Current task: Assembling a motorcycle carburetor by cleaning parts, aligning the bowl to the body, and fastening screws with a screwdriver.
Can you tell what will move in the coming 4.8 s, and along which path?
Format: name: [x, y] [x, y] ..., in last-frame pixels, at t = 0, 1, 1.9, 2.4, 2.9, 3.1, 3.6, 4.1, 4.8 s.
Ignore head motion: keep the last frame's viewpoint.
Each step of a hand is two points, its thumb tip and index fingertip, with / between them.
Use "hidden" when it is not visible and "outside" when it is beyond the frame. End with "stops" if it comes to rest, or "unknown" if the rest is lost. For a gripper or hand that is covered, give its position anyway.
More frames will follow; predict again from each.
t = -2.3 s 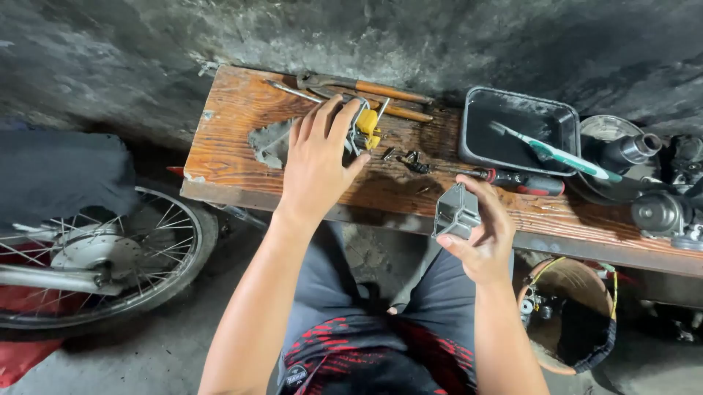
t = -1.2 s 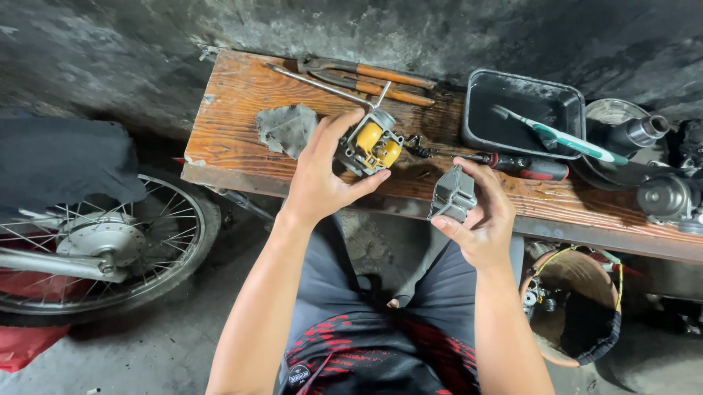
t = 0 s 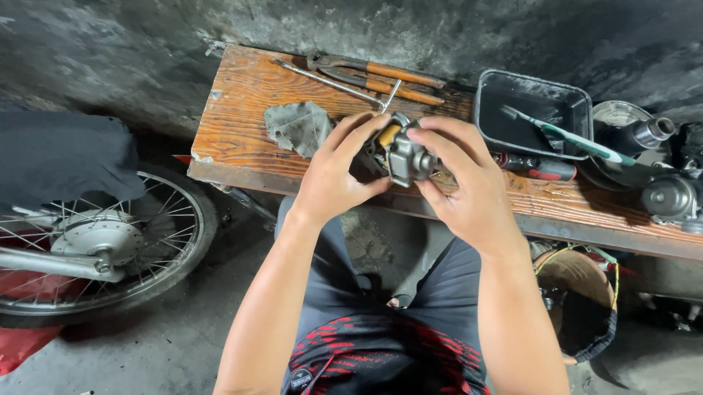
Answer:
carburetor body with yellow floats: [382, 145] [379, 138] [382, 137] [381, 133] [371, 134] [368, 135] [364, 140] [361, 139] [356, 137]
gray metal carburetor float bowl: [412, 158] [410, 147] [458, 160] [443, 147] [403, 137] [402, 136] [396, 137] [390, 132] [384, 124]
left hand: [391, 176]/[387, 118] [395, 172]/[381, 109] [398, 170]/[377, 108] [392, 166]/[362, 116] [393, 168]/[369, 111] [395, 169]/[369, 114] [395, 171]/[367, 118] [392, 164]/[367, 107] [390, 159]/[364, 104]
right hand: [415, 169]/[412, 134] [419, 171]/[428, 126] [506, 137]/[425, 139] [460, 149]/[445, 123] [417, 161]/[412, 119] [421, 159]/[409, 119] [417, 154]/[399, 119] [410, 152]/[392, 106] [412, 148]/[383, 94]

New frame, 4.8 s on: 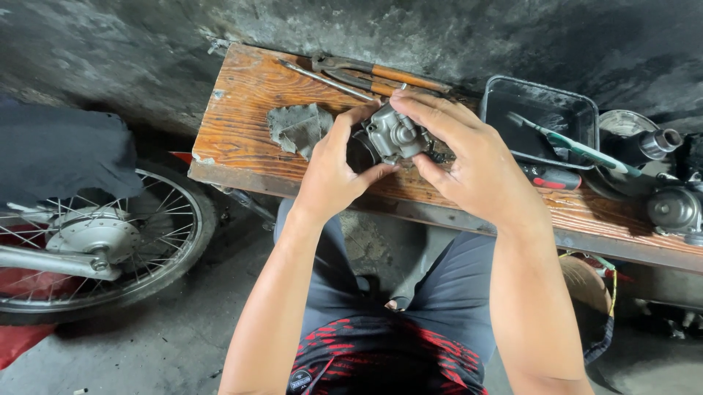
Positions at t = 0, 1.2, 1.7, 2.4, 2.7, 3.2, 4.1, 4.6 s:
carburetor body with yellow floats: [364, 143] [389, 160] [392, 167] [386, 162] [381, 158] [389, 156] [402, 163] [395, 152]
gray metal carburetor float bowl: [394, 132] [425, 165] [430, 166] [427, 166] [425, 159] [439, 162] [470, 171] [483, 179]
left hand: [397, 166]/[372, 109] [402, 184]/[405, 139] [399, 181]/[411, 141] [397, 180]/[406, 140] [400, 181]/[398, 135] [405, 188]/[399, 112] [393, 180]/[408, 131] [410, 188]/[373, 111]
right hand: [421, 156]/[394, 102] [413, 191]/[438, 151] [418, 191]/[443, 150] [414, 193]/[440, 150] [409, 181]/[436, 139] [422, 184]/[446, 137] [480, 187]/[472, 155] [529, 175]/[493, 149]

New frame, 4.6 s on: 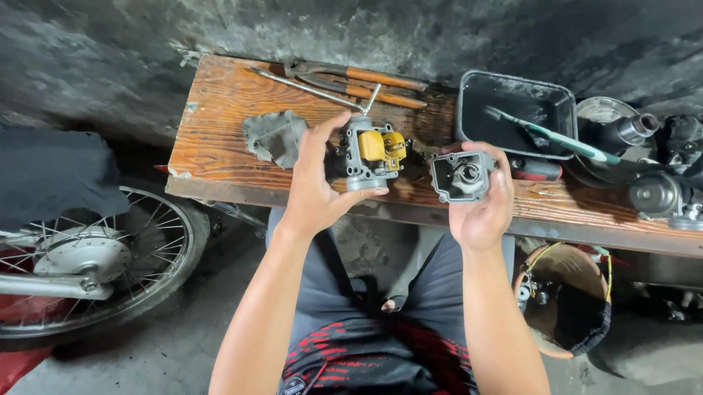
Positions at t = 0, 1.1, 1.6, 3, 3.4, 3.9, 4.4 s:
carburetor body with yellow floats: [368, 155] [380, 157] [378, 166] [375, 177] [376, 179] [371, 166] [331, 140]
gray metal carburetor float bowl: [460, 176] [461, 171] [425, 156] [427, 170] [426, 171] [455, 157] [438, 164]
left hand: [386, 190]/[342, 115] [386, 195]/[363, 129] [397, 201]/[384, 131] [396, 199]/[379, 147] [390, 198]/[386, 155] [386, 198]/[362, 130] [310, 152]/[325, 123]
right hand: [505, 170]/[469, 145] [489, 170]/[471, 147] [416, 159]/[430, 134] [417, 173]/[422, 146] [423, 178]/[427, 151] [493, 156]/[477, 139] [465, 161]/[456, 148]

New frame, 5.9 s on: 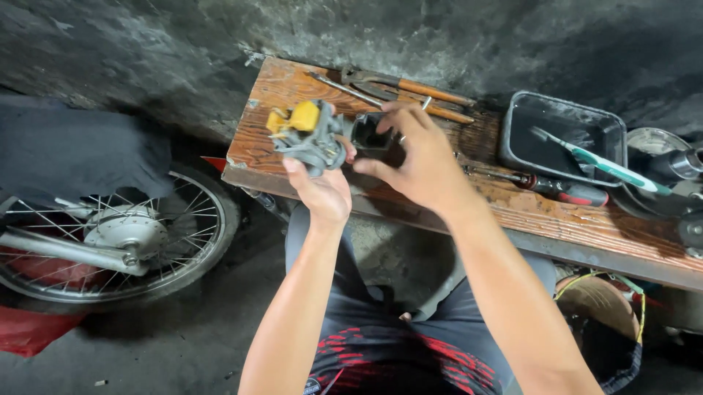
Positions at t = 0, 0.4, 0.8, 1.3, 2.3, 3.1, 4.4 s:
carburetor body with yellow floats: [309, 135] [319, 134] [351, 134] [387, 152] [411, 160] [414, 165] [413, 170]
gray metal carburetor float bowl: [371, 132] [387, 119] stops
steel T-handle wrench: [362, 97] [367, 98] [392, 90] [515, 98] [605, 188] [511, 177] [508, 188]
left hand: [280, 155]/[309, 115] [308, 156]/[309, 113] [360, 158]/[327, 112] [403, 176]/[374, 126] [428, 184]/[412, 133] [424, 183]/[416, 140] [422, 191]/[422, 141]
right hand: [355, 164]/[381, 132] [409, 124]/[411, 117] [410, 106]/[412, 104] [503, 165]/[518, 117] [644, 172]/[608, 166] [516, 188]/[518, 185] [517, 197]/[516, 193]

